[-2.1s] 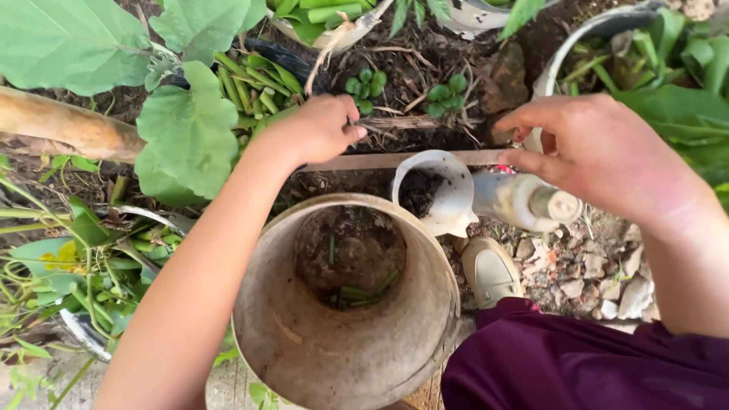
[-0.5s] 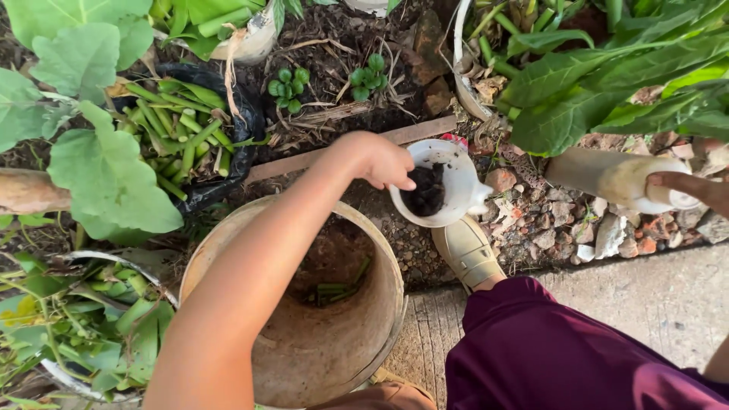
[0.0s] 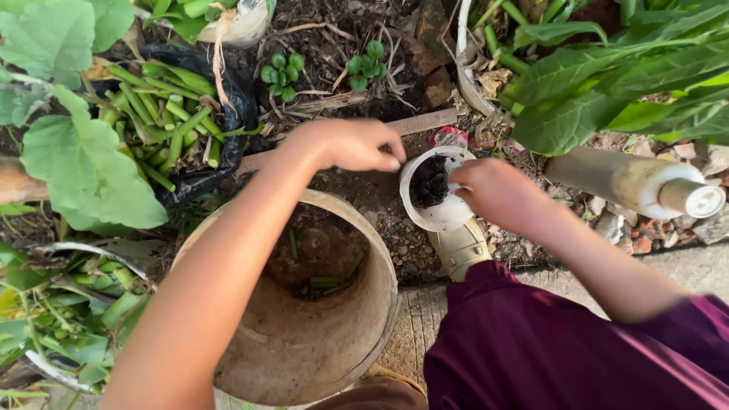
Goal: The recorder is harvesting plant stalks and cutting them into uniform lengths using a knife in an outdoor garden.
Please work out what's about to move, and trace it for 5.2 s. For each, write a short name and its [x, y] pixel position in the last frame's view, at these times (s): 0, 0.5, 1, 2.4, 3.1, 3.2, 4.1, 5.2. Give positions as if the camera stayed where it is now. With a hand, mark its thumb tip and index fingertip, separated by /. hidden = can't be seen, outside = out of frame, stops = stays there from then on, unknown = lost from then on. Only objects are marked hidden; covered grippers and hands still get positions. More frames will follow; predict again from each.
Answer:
white plastic jug with dark compost: [440, 189] [446, 187] [452, 199] [440, 196] [440, 196] [440, 196] [453, 196] [462, 200]
left hand: [395, 174]/[401, 165] [339, 124]/[328, 111] [365, 83]/[379, 52] [389, 145]/[379, 99] [378, 137]/[378, 89] [374, 121]/[378, 88] [331, 97]/[315, 49] [280, 133]/[277, 127]
right hand: [462, 195]/[453, 186] [437, 187]/[433, 184] [442, 195]/[439, 193] [384, 65]/[366, 56] [387, 80]/[365, 73] [391, 73]/[363, 63] [442, 217]/[453, 200] [460, 208]/[458, 202]

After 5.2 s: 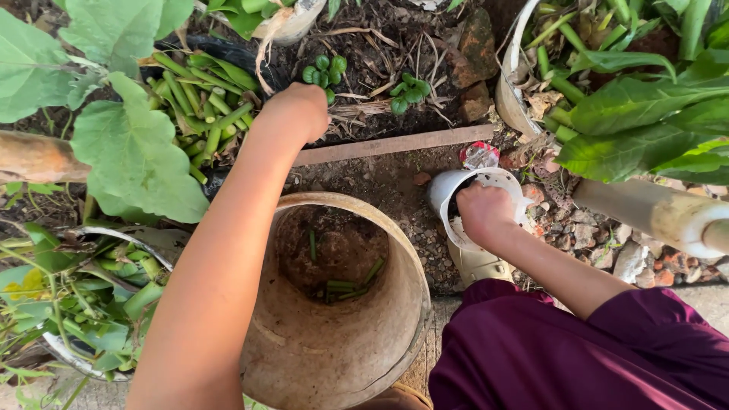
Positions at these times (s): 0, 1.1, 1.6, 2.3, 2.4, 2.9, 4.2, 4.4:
white plastic jug with dark compost: [478, 205] [470, 223] stops
left hand: [311, 124]/[308, 118] [363, 103]/[408, 92] [360, 84]/[408, 82] [370, 87]/[403, 86] [369, 88]/[403, 88] [366, 101]/[406, 88] [391, 107]/[395, 82] [388, 104]/[389, 79]
right hand: [477, 213]/[475, 207] [497, 210]/[496, 201] [430, 129]/[436, 115] [427, 120]/[409, 101] [429, 120]/[415, 101] [425, 123]/[432, 103] [429, 121]/[420, 109] [415, 120]/[397, 106]

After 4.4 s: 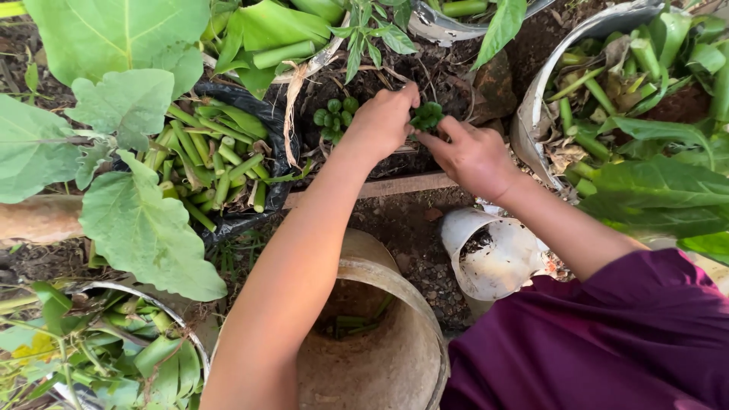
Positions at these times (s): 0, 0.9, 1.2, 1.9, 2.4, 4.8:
white plastic jug with dark compost: [492, 252] [492, 252] [492, 252] [492, 252] [486, 239] [325, 348]
tall translucent plastic bottle: [689, 256] [689, 256] [689, 256] [689, 256] [689, 256] [497, 265]
left hand: [411, 130]/[412, 105] [400, 145]/[430, 128] [361, 115]/[380, 84] [243, 364]/[214, 312] [223, 370]/[185, 335] outside/[222, 397]
right hand: [439, 150]/[421, 135] [458, 151]/[450, 127] [480, 202]/[478, 173] [535, 282]/[535, 247] [532, 276]/[532, 249] [532, 285]/[518, 227]

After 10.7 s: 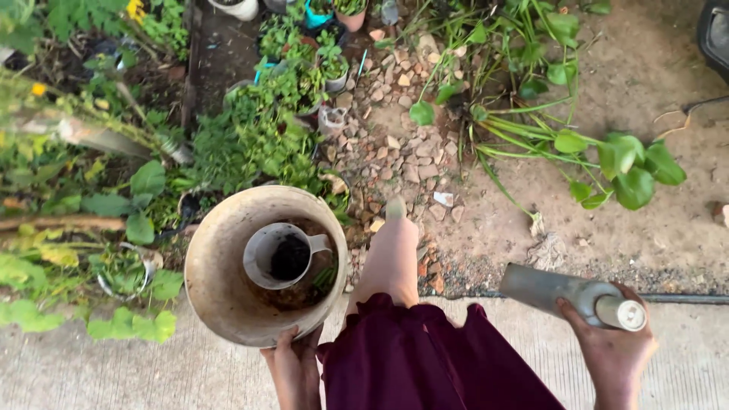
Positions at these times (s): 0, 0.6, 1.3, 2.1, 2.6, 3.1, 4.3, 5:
large beige plastic bucket: [267, 266] [279, 78] outside outside outside hidden outside outside
white plastic jug with dark compost: [278, 255] [293, 72] outside outside outside hidden outside outside
tall translucent plastic bottle: [572, 297] [578, 24] outside outside outside outside outside outside
left hand: [294, 326]/[269, 319] [308, 125]/[282, 131] [338, 10]/[306, 18] outside outside unknown
right hand: [562, 300]/[609, 289] [573, 26]/[607, 23] outside outside outside outside outside outside

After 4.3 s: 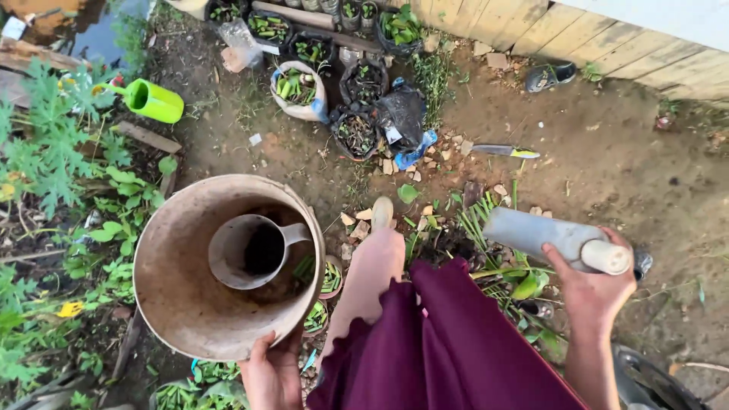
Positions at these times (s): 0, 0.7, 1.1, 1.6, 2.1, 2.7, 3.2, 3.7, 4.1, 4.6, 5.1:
large beige plastic bucket: [229, 268] [248, 149] [290, 190] [493, 303] [565, 349] outside outside [535, 241] [455, 192] [445, 191] [450, 190]
white plastic jug with dark compost: [248, 252] [266, 135] [300, 170] [486, 274] [547, 320] outside outside [528, 235] [457, 190] [448, 186] [452, 184]
tall translucent plastic bottle: [555, 240] [623, 136] [631, 42] outside [694, 36] outside outside [544, 100] [483, 98] [481, 77] [480, 79]
left hand: [271, 334]/[243, 314] [280, 212]/[270, 203] [354, 233]/[316, 232] [570, 310]/[520, 313] [638, 340]/[604, 327] outside outside [577, 251]/[552, 265] [483, 205]/[468, 212] [472, 201]/[458, 207] [474, 201]/[464, 207]
right hand: [548, 246]/[599, 231] [615, 142]/[675, 127] [635, 43]/[680, 14] outside [697, 49]/outside outside outside [545, 106]/[542, 79] [479, 99]/[480, 81] [478, 79]/[481, 57] [481, 66]/[483, 57]

